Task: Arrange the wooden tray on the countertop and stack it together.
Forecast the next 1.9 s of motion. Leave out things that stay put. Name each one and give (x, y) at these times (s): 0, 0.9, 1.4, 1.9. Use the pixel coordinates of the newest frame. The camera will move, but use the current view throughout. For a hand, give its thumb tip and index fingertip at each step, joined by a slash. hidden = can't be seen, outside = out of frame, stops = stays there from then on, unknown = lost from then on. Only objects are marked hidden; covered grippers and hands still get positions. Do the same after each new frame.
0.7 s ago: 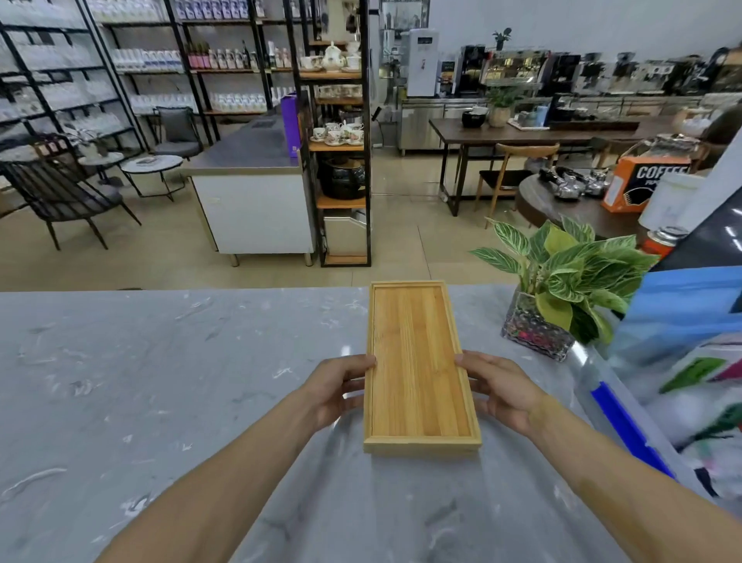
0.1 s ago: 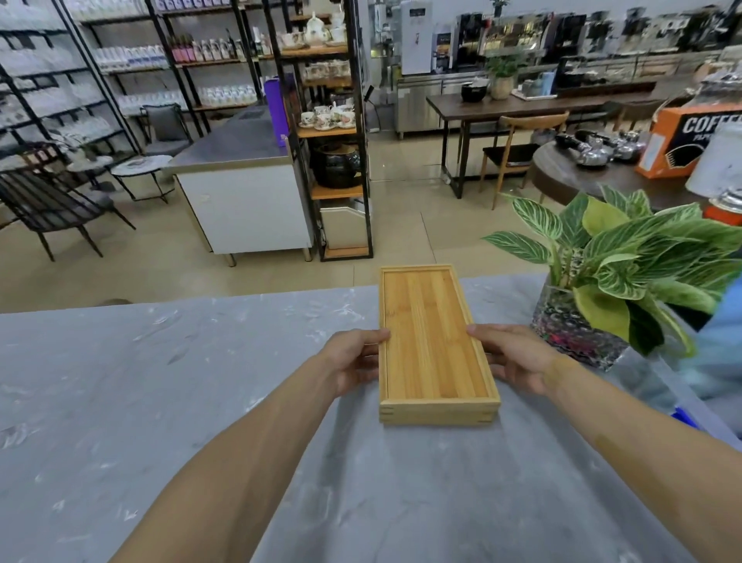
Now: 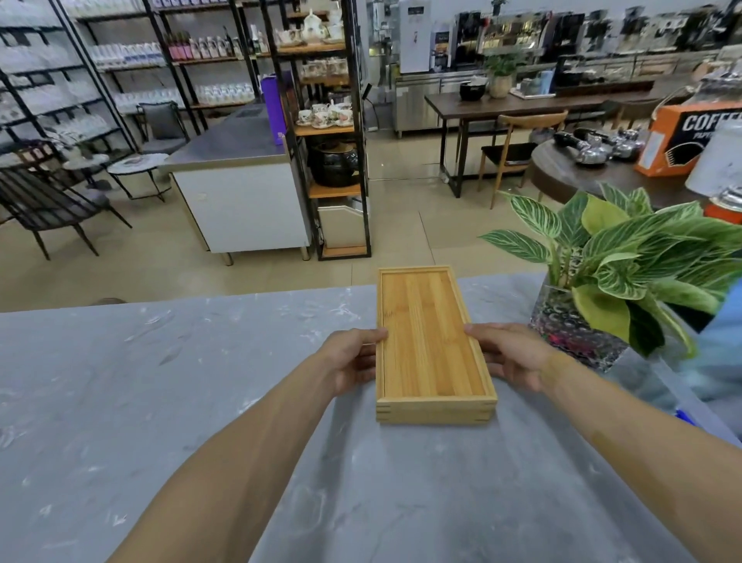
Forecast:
left hand: (389, 335)/(388, 342) (384, 339)/(392, 352) (377, 396)/(404, 391) (383, 412)/(395, 379)
right hand: (462, 329)/(458, 332) (461, 336)/(457, 347) (487, 417)/(479, 388) (473, 439)/(472, 387)

